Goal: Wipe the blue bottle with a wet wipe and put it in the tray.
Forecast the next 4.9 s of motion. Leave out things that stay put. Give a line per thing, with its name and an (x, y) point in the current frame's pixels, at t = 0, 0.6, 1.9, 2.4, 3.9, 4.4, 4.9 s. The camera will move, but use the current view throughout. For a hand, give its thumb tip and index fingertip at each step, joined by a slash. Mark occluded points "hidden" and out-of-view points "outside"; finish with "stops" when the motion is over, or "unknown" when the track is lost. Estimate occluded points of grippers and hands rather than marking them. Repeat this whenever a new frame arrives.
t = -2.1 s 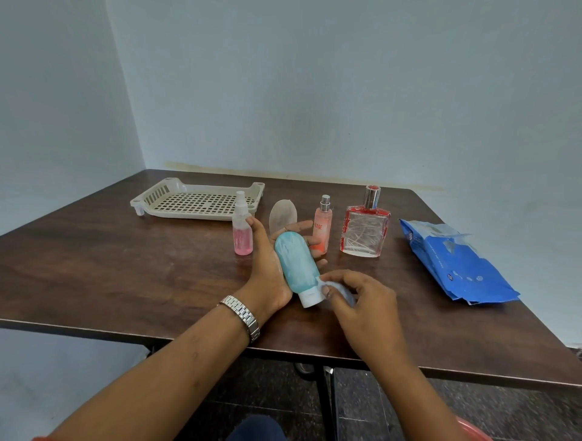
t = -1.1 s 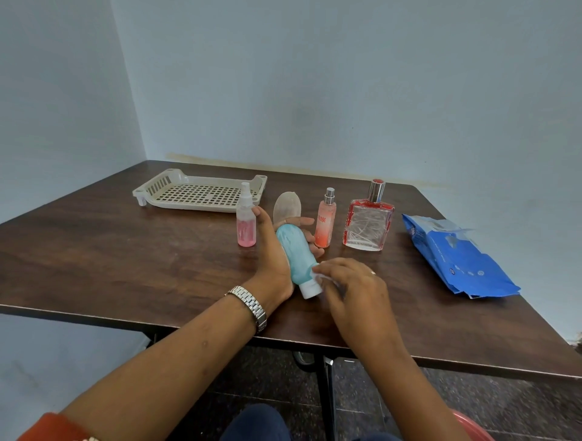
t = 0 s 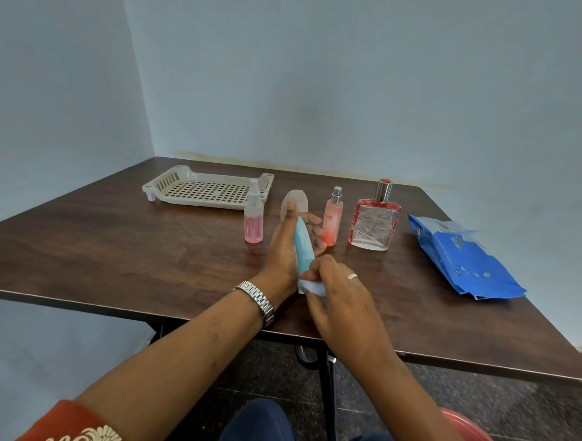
white wet wipe: (313, 287) (330, 284) (335, 266) (334, 261) (325, 260) (310, 264) (300, 276)
left hand: (298, 202)/(321, 225) (295, 209)/(322, 217) (294, 214)/(318, 212) (299, 216)/(327, 214) (293, 215)/(318, 217) (290, 217)/(308, 221) (293, 217)/(309, 221)
right hand: (302, 285)/(306, 282) (312, 284)/(324, 274) (323, 258)/(329, 250) (322, 257)/(324, 249) (321, 260)/(314, 249) (313, 265)/(301, 254) (305, 276)/(295, 268)

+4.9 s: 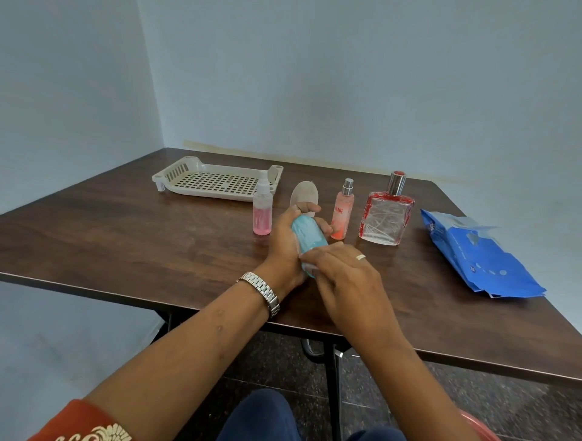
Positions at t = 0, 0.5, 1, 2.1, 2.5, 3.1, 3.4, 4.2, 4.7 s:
blue squeeze bottle with white cap: (311, 245) (310, 246) (312, 253) (318, 257) stops
white wet wipe: (309, 268) (321, 266) (339, 245) (341, 243) (333, 219) (327, 214) (342, 234) (311, 229) (322, 230)
left hand: (302, 209)/(319, 213) (304, 211)/(315, 214) (297, 206)/(314, 215) (281, 193)/(342, 221) (283, 192)/(341, 225) (286, 193)/(343, 216) (286, 187)/(348, 219) (289, 191)/(339, 214) (290, 190)/(344, 220)
right hand: (314, 268)/(304, 260) (304, 263)/(308, 249) (328, 240)/(330, 230) (332, 240)/(321, 228) (327, 215)/(318, 206) (327, 213)/(312, 201) (336, 233)/(324, 222) (296, 222)/(302, 208) (309, 228)/(316, 212)

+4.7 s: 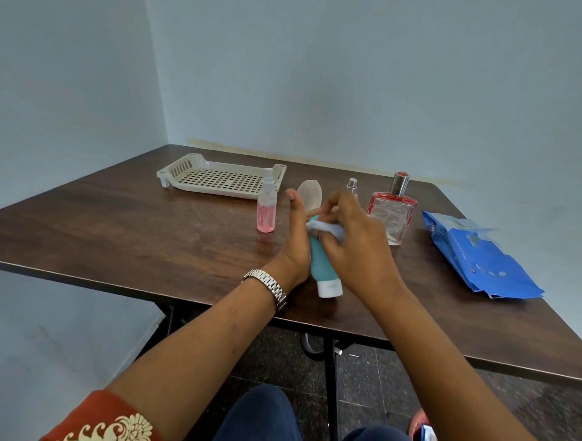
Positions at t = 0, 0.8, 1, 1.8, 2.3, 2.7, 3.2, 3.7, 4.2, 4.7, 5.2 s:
blue squeeze bottle with white cap: (322, 256) (319, 256) (319, 255) (323, 255) (323, 250) (328, 249) (318, 248) (325, 249) (327, 253) (313, 241) (322, 246)
white wet wipe: (326, 228) (319, 226) (317, 247) (323, 253) (320, 238) (327, 273) (320, 234) (347, 220) (350, 254) (345, 274) (347, 233)
left hand: (296, 188)/(348, 219) (317, 197)/(347, 223) (303, 200)/(343, 215) (307, 196)/(352, 214) (313, 192)/(349, 188) (309, 193)/(366, 200) (306, 184)/(353, 197) (323, 196)/(335, 179) (319, 196)/(357, 231) (274, 181)/(328, 221) (297, 181)/(353, 214)
right hand: (314, 226)/(321, 210) (324, 224)/(312, 213) (322, 251)/(311, 239) (335, 254)/(315, 244) (324, 243)/(312, 229) (328, 289)/(315, 275) (321, 232)/(308, 220) (339, 211)/(331, 210) (343, 246)/(334, 246) (339, 262)/(329, 252) (337, 228)/(332, 218)

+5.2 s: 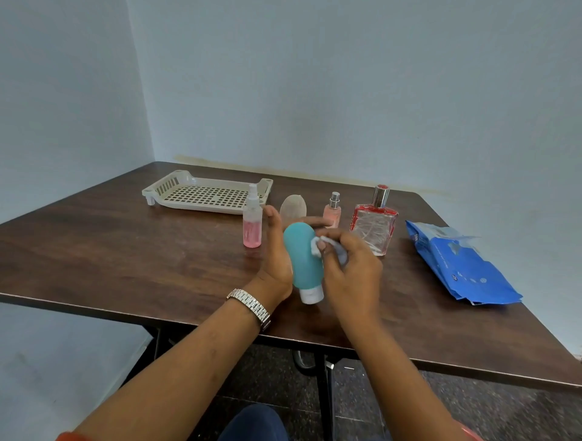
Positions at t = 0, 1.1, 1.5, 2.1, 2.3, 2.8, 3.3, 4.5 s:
blue squeeze bottle with white cap: (305, 261) (297, 256) (293, 256) (273, 243) (270, 240) (219, 232) (187, 243) (161, 246)
white wet wipe: (330, 246) (315, 271) (312, 301) (296, 276) (291, 275) (262, 252) (207, 237) (166, 218)
left hand: (278, 198)/(334, 228) (265, 201)/(318, 226) (273, 201)/(303, 221) (232, 198)/(261, 212) (238, 193)/(259, 210) (205, 184)/(210, 200) (135, 207)/(190, 206) (120, 217)/(156, 208)
right hand: (321, 242)/(314, 232) (300, 267)/(299, 262) (293, 300)/(295, 298) (296, 262)/(300, 251) (296, 242)/(284, 238) (250, 237)/(262, 238) (194, 234)/(186, 217) (163, 217)/(151, 200)

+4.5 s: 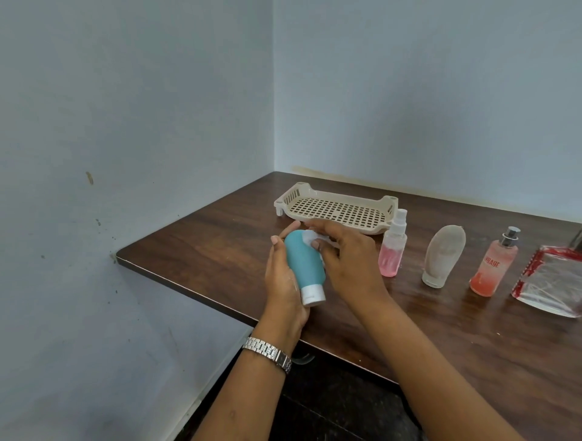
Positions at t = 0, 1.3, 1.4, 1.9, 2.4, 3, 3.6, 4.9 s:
blue squeeze bottle with white cap: (306, 265) (374, 284) (383, 290) (382, 286) (372, 282) (353, 288) (366, 259) (295, 194)
white wet wipe: (317, 239) (378, 274) (381, 254) (379, 306) (389, 316) (401, 328) (421, 283) (363, 258)
left hand: (275, 233)/(303, 225) (330, 233)/(391, 234) (345, 238)/(404, 242) (342, 245)/(407, 243) (326, 242)/(396, 244) (330, 239)/(359, 257) (345, 218)/(358, 224) (306, 201)/(288, 177)
right hand: (314, 238)/(305, 219) (390, 277)/(372, 269) (390, 256)/(377, 247) (387, 308)/(372, 297) (376, 300)/(359, 295) (388, 318)/(386, 305) (400, 272)/(407, 274) (347, 244)/(342, 256)

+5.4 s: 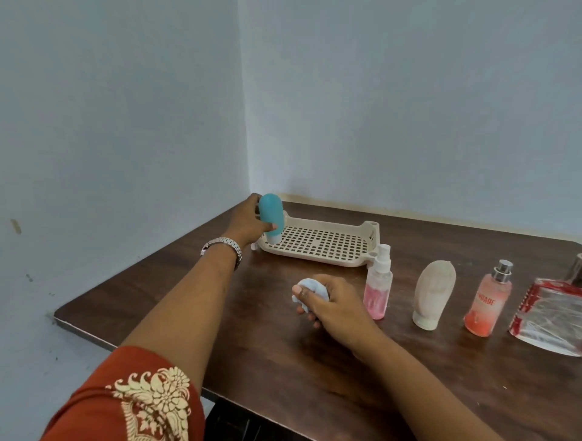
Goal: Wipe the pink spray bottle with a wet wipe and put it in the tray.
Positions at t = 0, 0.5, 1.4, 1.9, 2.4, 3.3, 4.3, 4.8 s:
blue squeeze bottle with white cap: (271, 217) (275, 225) stops
white wet wipe: (311, 292) (317, 294) (412, 262) (413, 256) (359, 280) (343, 314) (338, 359) (330, 320)
pink spray bottle with white nozzle: (378, 285) (378, 285) (382, 290) (356, 274) (344, 299) (335, 327) stops
left hand: (276, 226)/(267, 205) (275, 239)/(269, 199) (383, 305)/(384, 256) (369, 273)/(354, 246) (333, 267)/(353, 272) (315, 290)/(348, 293) (324, 288)/(348, 296) (325, 287)/(347, 287)
right hand: (294, 283)/(292, 295) (301, 286)/(299, 296) (393, 252)/(405, 249) (396, 243)/(395, 245) (363, 280)/(353, 260) (348, 313)/(334, 299) (350, 362)/(326, 357) (336, 324)/(322, 320)

